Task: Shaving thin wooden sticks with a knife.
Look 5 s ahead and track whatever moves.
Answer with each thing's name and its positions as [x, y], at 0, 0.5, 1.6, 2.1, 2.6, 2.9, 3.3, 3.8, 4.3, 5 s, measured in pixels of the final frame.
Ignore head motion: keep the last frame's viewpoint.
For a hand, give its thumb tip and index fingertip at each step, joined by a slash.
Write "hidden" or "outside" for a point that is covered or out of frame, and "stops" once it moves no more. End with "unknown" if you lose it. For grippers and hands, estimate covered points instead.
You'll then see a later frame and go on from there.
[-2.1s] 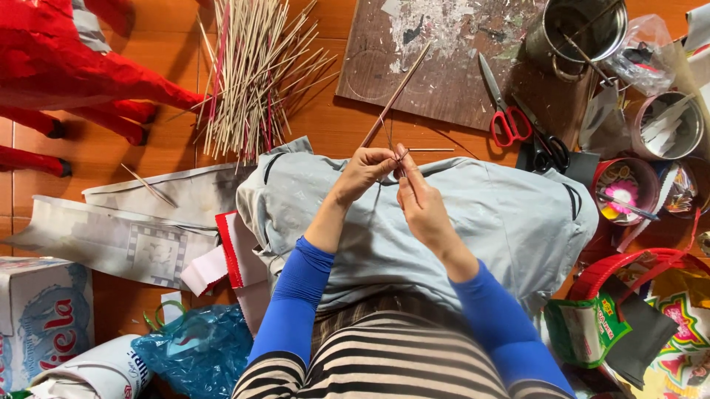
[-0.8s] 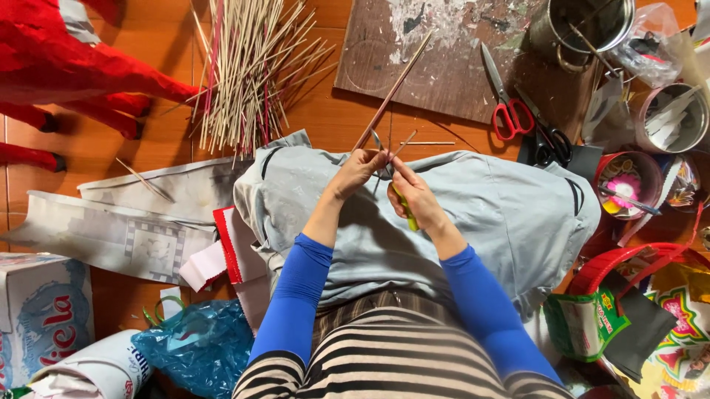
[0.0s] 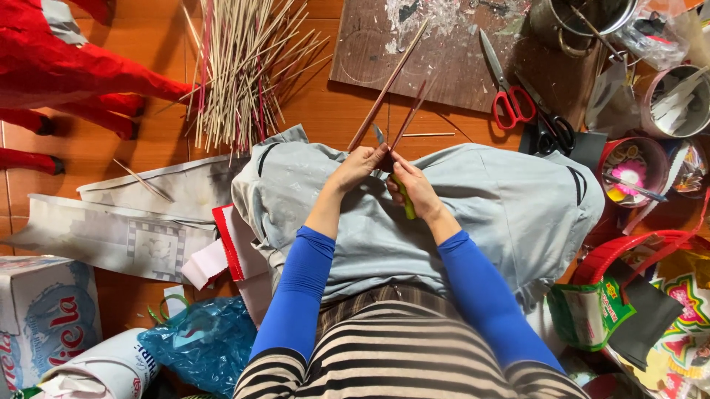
thin red-tinted wooden stick: [399, 135] [419, 126] [471, 115] [462, 97] [456, 124] [446, 113] [503, 121] [504, 125] [488, 133] [471, 122]
left hand: [384, 145]/[395, 164] [381, 143]/[391, 161] [374, 140]/[387, 158] [376, 143]/[390, 148] [393, 159]/[394, 153] [392, 156]/[392, 151] [379, 143]/[373, 127] [382, 162]/[387, 167] [384, 162]/[389, 169] [375, 156]/[380, 156]
right hand: [395, 164]/[384, 151] [400, 160]/[385, 151] [406, 155]/[391, 151] [400, 158]/[387, 149] [391, 164]/[381, 169] [387, 169]/[381, 178] [403, 159]/[394, 168] [413, 157]/[395, 161] [406, 160]/[395, 168] [407, 157]/[389, 163]

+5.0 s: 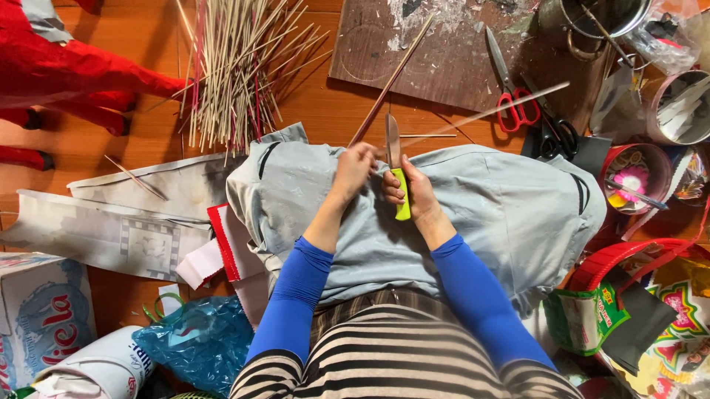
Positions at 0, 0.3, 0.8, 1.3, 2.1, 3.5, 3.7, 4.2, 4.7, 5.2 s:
knife with yellow-green handle: [396, 165] [392, 169] [422, 158] [431, 163] [430, 155] [419, 187] [419, 189] [422, 193] stops
thin red-tinted wooden stick: [472, 119] [245, 86] hidden hidden hidden hidden hidden hidden hidden hidden
thin pale wooden stick: [392, 80] [392, 80] [392, 80] [413, 68] [417, 66] [398, 159] [399, 160] [405, 169] [411, 170] [417, 174]
thin red-tinted wooden stick: hidden hidden hidden [406, 82] [492, 103] stops
left hand: [372, 151]/[377, 151] [239, 98]/[250, 98] [228, 115]/[195, 102] [373, 126]/[368, 124] [411, 136]/[412, 132] [401, 160]/[407, 139] [401, 161]/[409, 140] [408, 163]/[414, 152] [410, 164]/[422, 157] [406, 164]/[422, 154]
right hand: [405, 154]/[386, 160] [399, 159]/[378, 153] [431, 149]/[407, 140] [442, 152]/[423, 147] [414, 157]/[412, 160] [427, 187]/[406, 155] [425, 192]/[408, 154] [431, 193]/[410, 168] [431, 189]/[417, 169] [433, 186]/[422, 170]

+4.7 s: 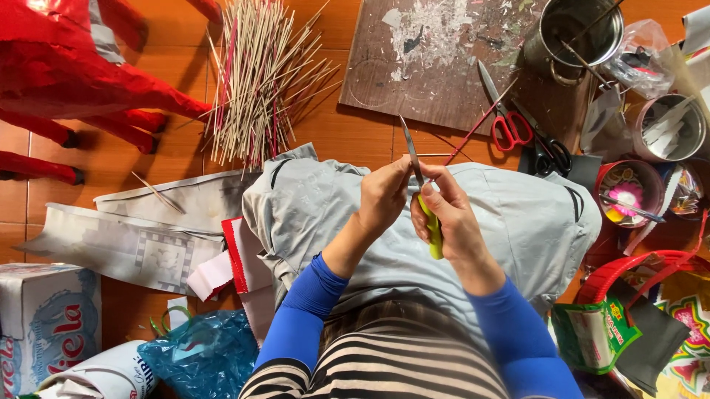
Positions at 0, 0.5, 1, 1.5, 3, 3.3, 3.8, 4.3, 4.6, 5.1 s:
knife with yellow-green handle: [422, 187] [423, 186] [441, 199] [452, 206] [411, 177] [402, 172] [390, 181] [409, 167] stops
thin pale wooden stick: [408, 164] [412, 165] [425, 173] [436, 182] [406, 168] [407, 158] [411, 150] [468, 122] [485, 112] [501, 105]
left hand: [409, 169]/[418, 160] [405, 168]/[418, 156] [423, 176]/[428, 178] [436, 185]/[442, 185] [403, 167]/[413, 168] [395, 162]/[402, 166] [389, 168]/[393, 154] [380, 164]/[381, 156] [393, 170]/[398, 170] [393, 169]/[399, 174]
right hand: [427, 186]/[414, 170] [429, 182]/[419, 170] [451, 194]/[432, 184] [462, 203]/[443, 189] [415, 172]/[399, 158] [402, 166]/[390, 150] [390, 172]/[383, 179] [416, 161]/[398, 154] [422, 158]/[400, 148] [419, 158]/[398, 148]

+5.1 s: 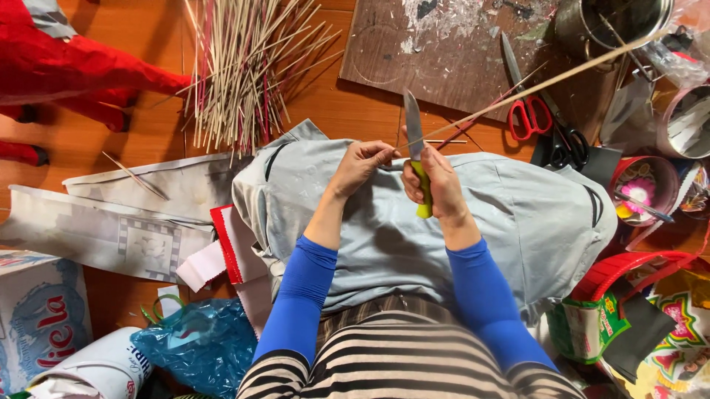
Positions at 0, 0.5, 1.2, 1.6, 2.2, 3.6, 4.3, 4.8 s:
knife with yellow-green handle: [417, 155] [402, 176] [427, 171] [458, 128] [448, 121] [391, 176] [455, 168] [406, 193]
thin pale wooden stick: [524, 92] [404, 122] [287, 75] [198, 23] hidden hidden hidden hidden
thin red-tinted wooden stick: [488, 109] [488, 109] [488, 109] [495, 101] [455, 125] [377, 176] [388, 166] [387, 173]
left hand: [392, 151]/[398, 156] [397, 148]/[391, 130] [305, 103]/[310, 97] [199, 70]/[192, 57] [309, 103]/[303, 90] [385, 163]/[389, 149] [391, 163]/[397, 150] [388, 164]/[391, 153]
right hand: [424, 148]/[400, 133] [402, 156]/[388, 150] [424, 144]/[420, 151] [448, 130]/[457, 135] [442, 131]/[445, 130] [394, 187]/[398, 156] [462, 159]/[478, 114] [418, 195]/[394, 160]

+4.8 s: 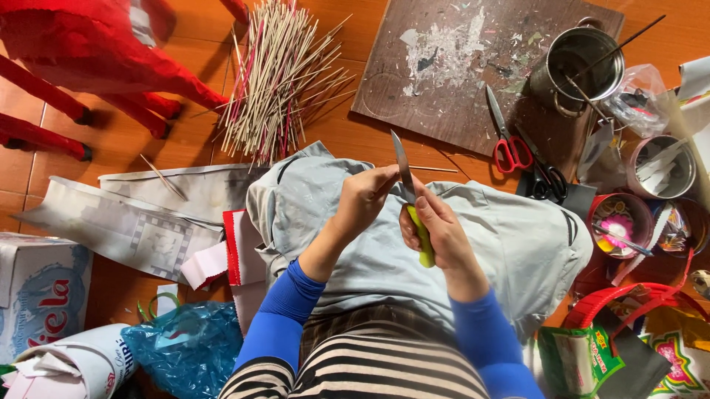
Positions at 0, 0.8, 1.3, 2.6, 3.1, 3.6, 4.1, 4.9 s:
knife with yellow-green handle: [410, 199] [412, 202] [415, 205] [406, 192] [406, 193] [403, 184] [404, 187] [409, 188]
right hand: [421, 198]/[402, 173] [419, 203]/[405, 176] [422, 202]/[405, 186] [413, 192]/[401, 167] [413, 190]/[399, 166] [409, 189]/[401, 160] [411, 188]/[399, 162] [415, 185]/[402, 163]

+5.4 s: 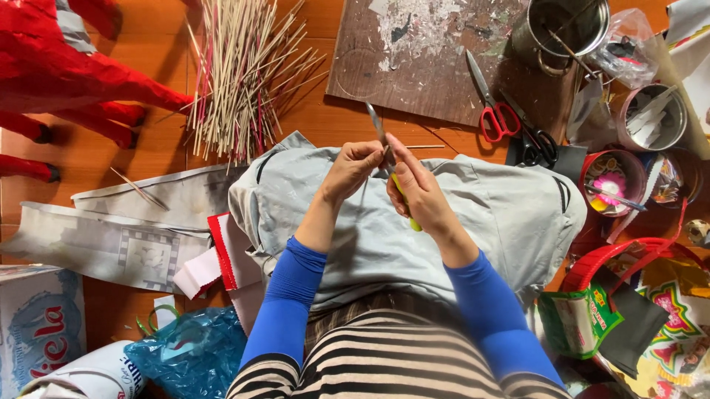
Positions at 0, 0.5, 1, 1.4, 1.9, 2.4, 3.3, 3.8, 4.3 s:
knife with yellow-green handle: [393, 167] [393, 169] [392, 168] [399, 168] [431, 191] [408, 196] [405, 184] stops
thin red-tinted wooden stick: [380, 157] [385, 156] [383, 157] [389, 155] [389, 180] [370, 193] [380, 189] [397, 181] [406, 175]
left hand: [381, 154]/[392, 156] [381, 154]/[392, 153] [382, 156]/[390, 155] [386, 157]/[394, 159] [409, 187]/[408, 182] [398, 197]/[399, 190] [392, 195]/[397, 190] [396, 186]/[404, 184] [389, 191]/[396, 193]
right hand: [398, 165]/[388, 136] [398, 164]/[384, 143] [398, 164]/[387, 147] [404, 164]/[386, 160] [450, 194]/[411, 170] [425, 198]/[391, 177] [416, 188]/[386, 173] [414, 180]/[389, 162] [413, 178]/[386, 162]

